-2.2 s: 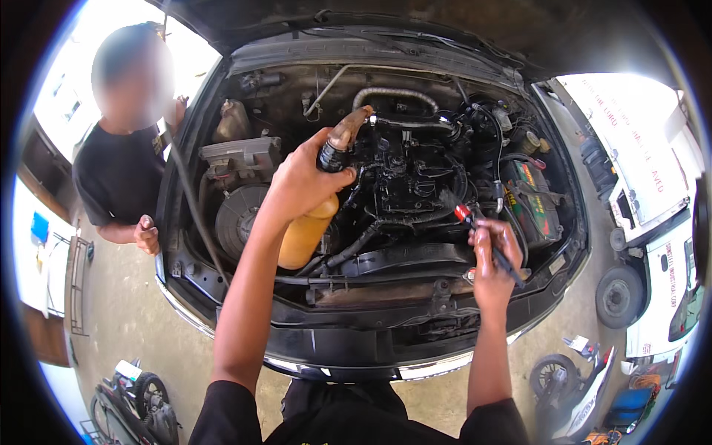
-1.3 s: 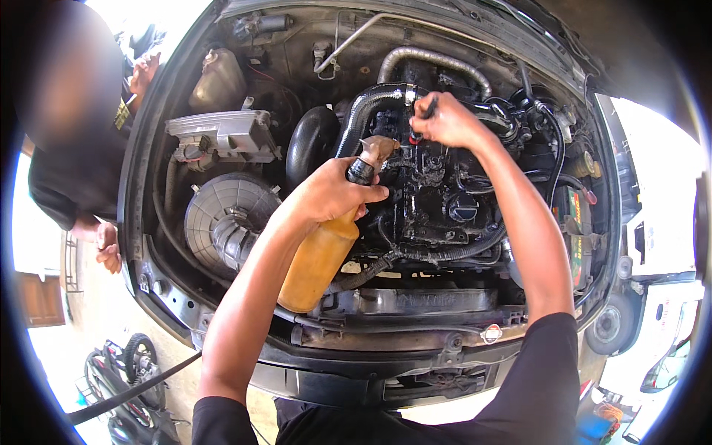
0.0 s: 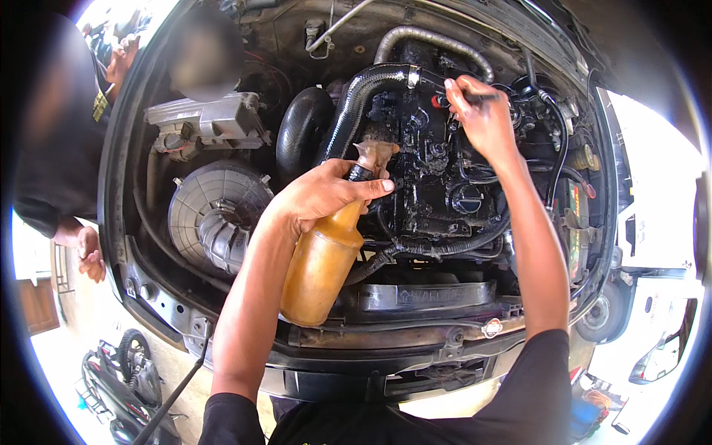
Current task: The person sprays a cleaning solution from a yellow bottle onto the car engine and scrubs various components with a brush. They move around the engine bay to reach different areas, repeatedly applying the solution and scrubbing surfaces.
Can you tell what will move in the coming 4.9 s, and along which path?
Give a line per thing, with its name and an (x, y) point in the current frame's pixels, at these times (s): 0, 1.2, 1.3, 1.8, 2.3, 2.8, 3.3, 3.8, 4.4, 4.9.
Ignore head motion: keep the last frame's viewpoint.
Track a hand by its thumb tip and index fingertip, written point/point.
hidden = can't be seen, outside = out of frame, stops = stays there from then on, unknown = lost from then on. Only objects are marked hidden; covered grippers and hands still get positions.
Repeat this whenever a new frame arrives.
yellow spray bottle: (330, 245) (329, 245) (330, 246) (339, 249) (347, 250) (344, 249) (347, 249) (346, 251) (349, 249) (346, 255)
black brush with red band: (458, 101) (424, 186) (399, 189) (442, 191) (469, 194) (456, 193) (444, 203) stops
left hand: (395, 188)/(375, 177) (388, 181)/(379, 183) (389, 184)/(378, 186) (413, 192)/(397, 190) (422, 202)/(404, 198) (417, 199)/(398, 193) (418, 204)/(400, 199) (418, 202)/(400, 196) (416, 203)/(395, 196) (412, 202)/(393, 193)
right hand: (443, 88)/(453, 108) (417, 179)/(419, 186) (396, 180)/(399, 185) (437, 178)/(436, 192) (467, 184)/(463, 195) (455, 178)/(450, 197) (447, 186)/(443, 204) (451, 186)/(447, 202) (452, 178)/(449, 199) (454, 181)/(451, 196)

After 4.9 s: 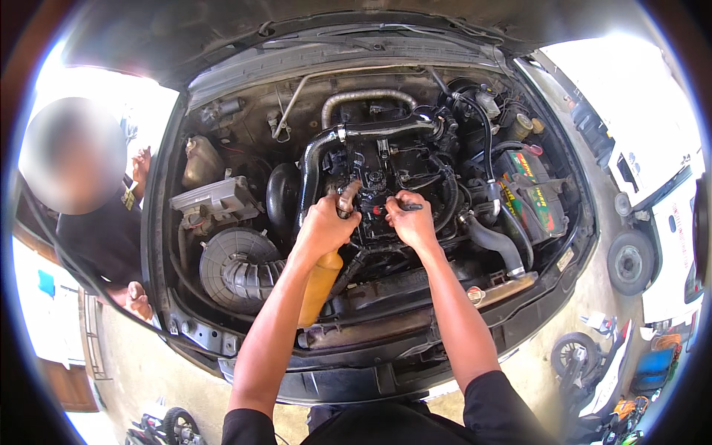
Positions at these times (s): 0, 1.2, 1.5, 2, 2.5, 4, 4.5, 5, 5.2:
yellow spray bottle: (325, 265) (327, 283) (341, 284) (350, 275) (351, 267) (326, 307) (326, 300) (323, 308) (324, 310)
black brush with red band: (393, 208) (429, 222) (439, 223) (450, 220) (438, 219) (425, 253) (423, 281) (423, 289) (423, 289)
left hand: (357, 214)/(345, 214) (374, 239)/(355, 242) (388, 245)/(368, 241) (401, 236)/(381, 229) (401, 229)/(380, 225) (358, 233)/(346, 235) (339, 224)/(337, 227) (334, 231)/(332, 233) (334, 239)/(330, 217)
right hand: (391, 192)/(395, 204) (426, 215)/(428, 224) (433, 215)/(432, 223) (448, 209)/(445, 218) (438, 208)/(434, 219) (424, 250)/(421, 245) (425, 285)/(424, 269) (427, 293)/(425, 278) (426, 292)/(424, 279)

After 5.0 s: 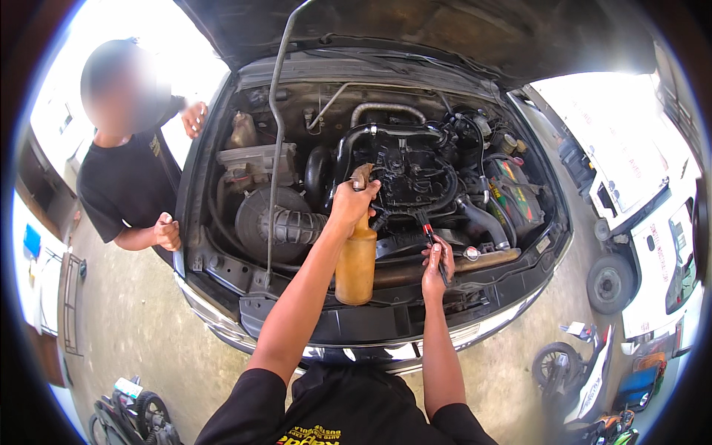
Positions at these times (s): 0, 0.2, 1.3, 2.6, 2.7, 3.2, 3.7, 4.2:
yellow spray bottle: (357, 247) (357, 249) (365, 249) (357, 255) (357, 257) (365, 266) (375, 276) (376, 286)
black brush with red band: (433, 245) (433, 245) (422, 248) (407, 190) (407, 192) (410, 200) stops
left hand: (378, 181)/(373, 187) (378, 186)/(372, 175) (390, 187)/(376, 192) (377, 230)/(345, 214) (377, 230)/(347, 217) (362, 247)/(354, 223) (379, 262)/(367, 245) (385, 293)/(372, 262)
right hand: (437, 244)/(434, 236) (436, 244)/(434, 237) (423, 247)/(419, 239) (408, 211)/(402, 187) (411, 217)/(404, 190) (381, 244)/(376, 229) (389, 251)/(385, 239) (421, 251)/(421, 239)

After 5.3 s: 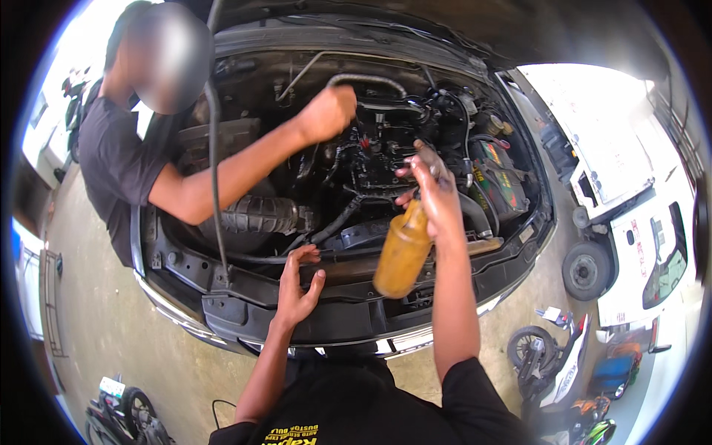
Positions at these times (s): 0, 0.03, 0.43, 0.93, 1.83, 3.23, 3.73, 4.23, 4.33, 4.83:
yellow spray bottle: (409, 236) (411, 231) (395, 204) (402, 152) (385, 140) (392, 146) stops
right hand: (413, 158)/(409, 154) (409, 154)/(406, 152) (371, 130)/(374, 138) (377, 85)/(381, 99) (363, 79)/(368, 98) (377, 80)/(379, 95) (376, 81)/(376, 94) stops

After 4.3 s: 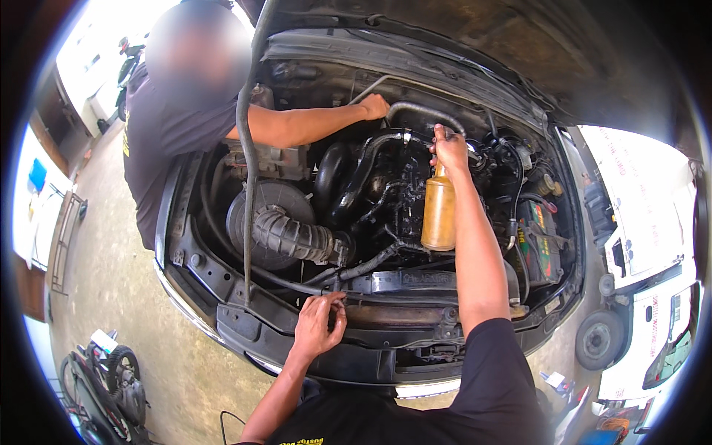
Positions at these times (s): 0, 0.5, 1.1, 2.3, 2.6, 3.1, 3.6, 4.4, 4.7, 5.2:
yellow spray bottle: (439, 197) (440, 196) (441, 195) (425, 246) stops
right hand: (435, 124)/(433, 139) (435, 124)/(432, 136) (430, 123)/(429, 137) (415, 171)/(416, 187) (417, 165)/(416, 180) stops

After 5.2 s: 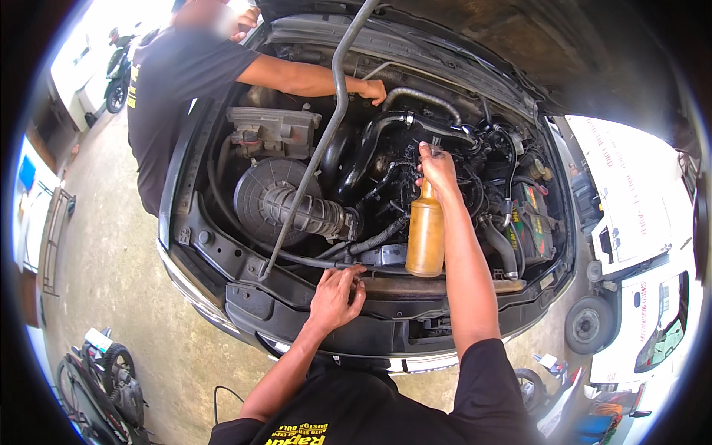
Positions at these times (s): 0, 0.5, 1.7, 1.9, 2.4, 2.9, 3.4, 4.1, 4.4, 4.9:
yellow spray bottle: (426, 219) (426, 220) (429, 224) (431, 224) (432, 225) (444, 229) (449, 254) (436, 252) (447, 258) (501, 283)
left hand: (359, 285)/(361, 269) (359, 284)/(360, 269) (360, 285)/(361, 268) (359, 285)/(361, 269) (359, 285)/(360, 269) (358, 287)/(360, 270) (358, 284)/(359, 268) (354, 280)/(356, 265) (352, 279)/(355, 264) (343, 277)/(346, 263)
right hand: (419, 144)/(418, 155) (419, 146)/(419, 157) (427, 150)/(423, 160) (433, 152)/(428, 162) (433, 154)/(429, 165) (446, 155)/(441, 165) (446, 174)/(441, 186) (432, 177)/(430, 182) (458, 180)/(453, 184) (517, 210)/(508, 217)

